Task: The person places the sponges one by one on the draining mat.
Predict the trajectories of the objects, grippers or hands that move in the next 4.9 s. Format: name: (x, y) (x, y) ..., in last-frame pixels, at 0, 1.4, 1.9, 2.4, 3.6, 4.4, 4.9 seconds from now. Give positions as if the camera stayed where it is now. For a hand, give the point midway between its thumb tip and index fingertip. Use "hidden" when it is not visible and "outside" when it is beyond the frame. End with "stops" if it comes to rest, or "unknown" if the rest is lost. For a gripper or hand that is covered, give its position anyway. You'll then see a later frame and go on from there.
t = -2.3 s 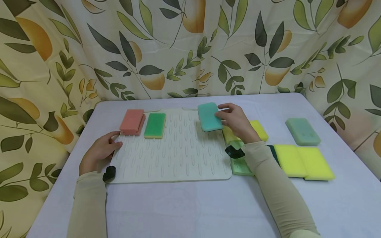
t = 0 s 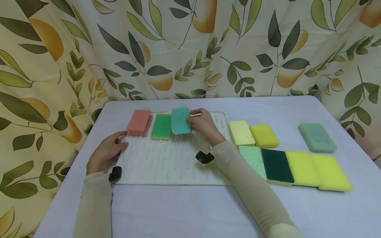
right hand: (195, 116) (194, 121) (195, 122) (203, 118) (260, 98) (313, 101) (342, 118)

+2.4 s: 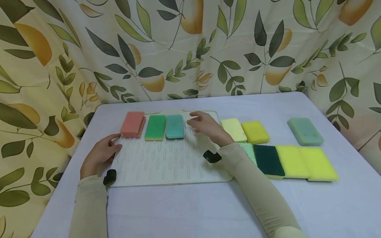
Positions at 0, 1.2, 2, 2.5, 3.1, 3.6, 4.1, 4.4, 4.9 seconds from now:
gray-green sponge: (305, 131) (305, 131) (305, 131) (305, 131) (297, 129) (284, 126) (274, 119) (275, 113) (268, 110)
right hand: (195, 117) (249, 96) (298, 97) (327, 112) (316, 124) (301, 120) (289, 110) (287, 104) (281, 101)

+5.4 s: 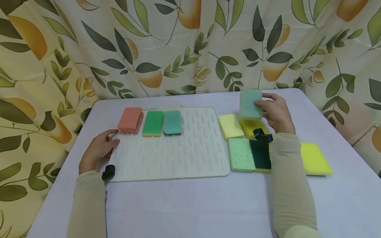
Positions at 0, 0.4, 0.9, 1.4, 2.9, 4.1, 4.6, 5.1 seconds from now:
gray-green sponge: (251, 104) (235, 105) (218, 105) (207, 109) (192, 121) stops
right hand: (264, 96) (248, 97) (231, 98) (220, 102) (204, 113) (208, 113) (227, 103) (244, 100)

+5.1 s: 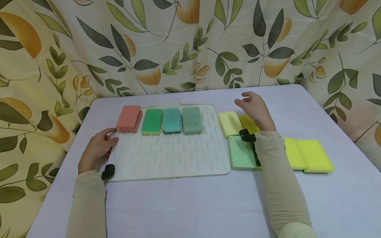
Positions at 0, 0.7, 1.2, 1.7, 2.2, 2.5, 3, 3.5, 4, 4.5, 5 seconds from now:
small bright yellow sponge: (248, 124) (255, 121) (257, 121) (250, 116) (244, 114) (239, 113) (226, 111) (213, 114) (213, 117) (211, 118) (208, 118)
right hand: (245, 97) (257, 103) (257, 109) (251, 102) (244, 101) (239, 100) (225, 98) (213, 103) (215, 106) (215, 106) (213, 110)

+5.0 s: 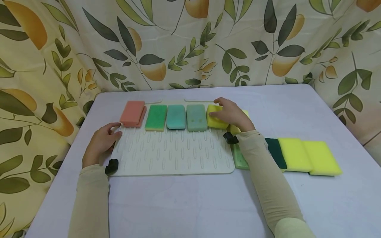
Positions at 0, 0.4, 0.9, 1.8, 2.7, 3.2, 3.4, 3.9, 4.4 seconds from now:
pale yellow cellulose sponge: (240, 123) (240, 123) (240, 123) (244, 124) (242, 125) (244, 117) (241, 114) (214, 121) (198, 125)
right hand: (219, 108) (221, 112) (219, 113) (250, 110) (246, 114) (249, 104) (245, 102) (224, 107) (208, 110)

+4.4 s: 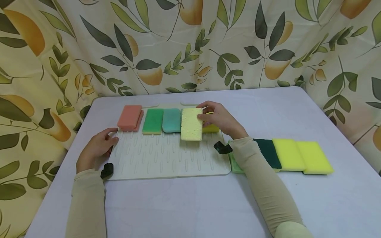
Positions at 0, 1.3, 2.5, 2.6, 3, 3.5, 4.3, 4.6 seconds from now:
pale yellow cellulose sponge: (192, 124) (166, 136) (134, 149) (132, 149) (127, 150) (124, 152) stops
right hand: (203, 113) (177, 123) (145, 135) (143, 135) (138, 137) (138, 140) (139, 140) (139, 143)

